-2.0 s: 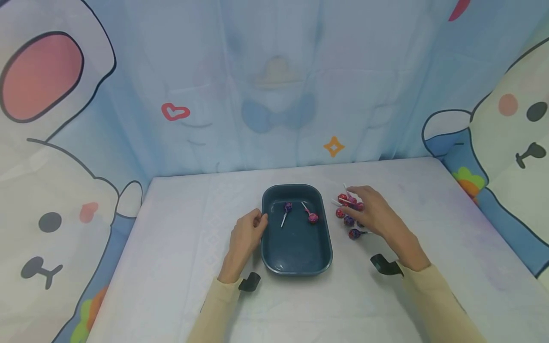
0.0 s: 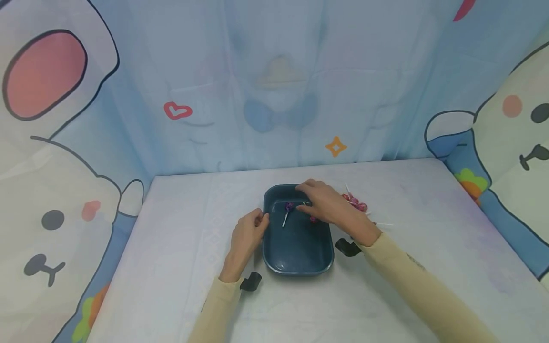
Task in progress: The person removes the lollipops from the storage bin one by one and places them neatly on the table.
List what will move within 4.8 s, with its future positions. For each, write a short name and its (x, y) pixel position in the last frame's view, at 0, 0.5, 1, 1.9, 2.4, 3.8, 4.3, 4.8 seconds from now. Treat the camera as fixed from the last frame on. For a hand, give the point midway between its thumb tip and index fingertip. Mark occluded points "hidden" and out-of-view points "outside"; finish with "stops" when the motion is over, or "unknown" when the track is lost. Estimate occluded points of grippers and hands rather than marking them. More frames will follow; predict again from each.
purple lollipop: (289, 209) (289, 209) (287, 213) (287, 212) (285, 211) (315, 201) (336, 201) (360, 205)
right hand: (311, 197) (304, 202) (302, 206) (304, 206) (299, 205) (329, 201) (350, 201) (371, 205)

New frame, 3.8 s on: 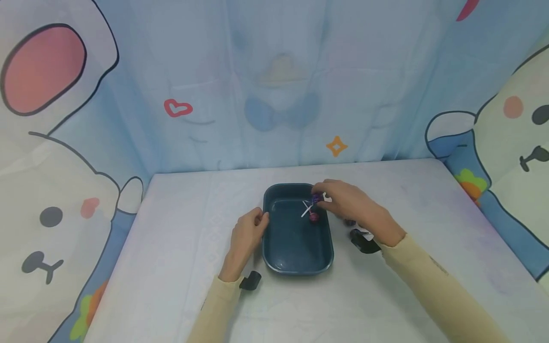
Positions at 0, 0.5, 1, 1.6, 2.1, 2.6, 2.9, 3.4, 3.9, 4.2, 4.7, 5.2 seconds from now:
purple lollipop: (316, 200) (336, 201) (360, 204) (376, 212) stops
right hand: (329, 200) (350, 200) (371, 205) (386, 212) (388, 214) (387, 211) (386, 201) (379, 194) (360, 192) (344, 193) (320, 207) (320, 213)

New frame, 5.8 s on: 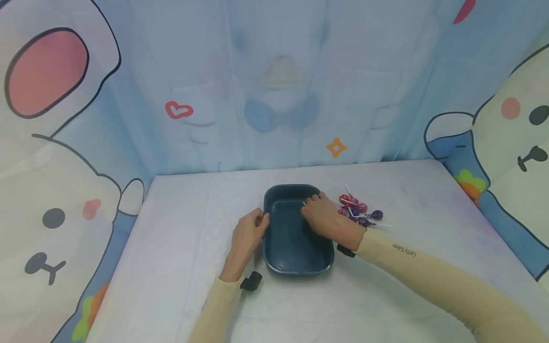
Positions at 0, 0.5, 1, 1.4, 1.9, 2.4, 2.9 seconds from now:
pink lollipop: (309, 212) (309, 211) (305, 210) (304, 207) (312, 203) (325, 201) (340, 196)
right hand: (322, 214) (323, 215) (320, 212) (320, 210) (329, 206) (340, 202) (356, 200)

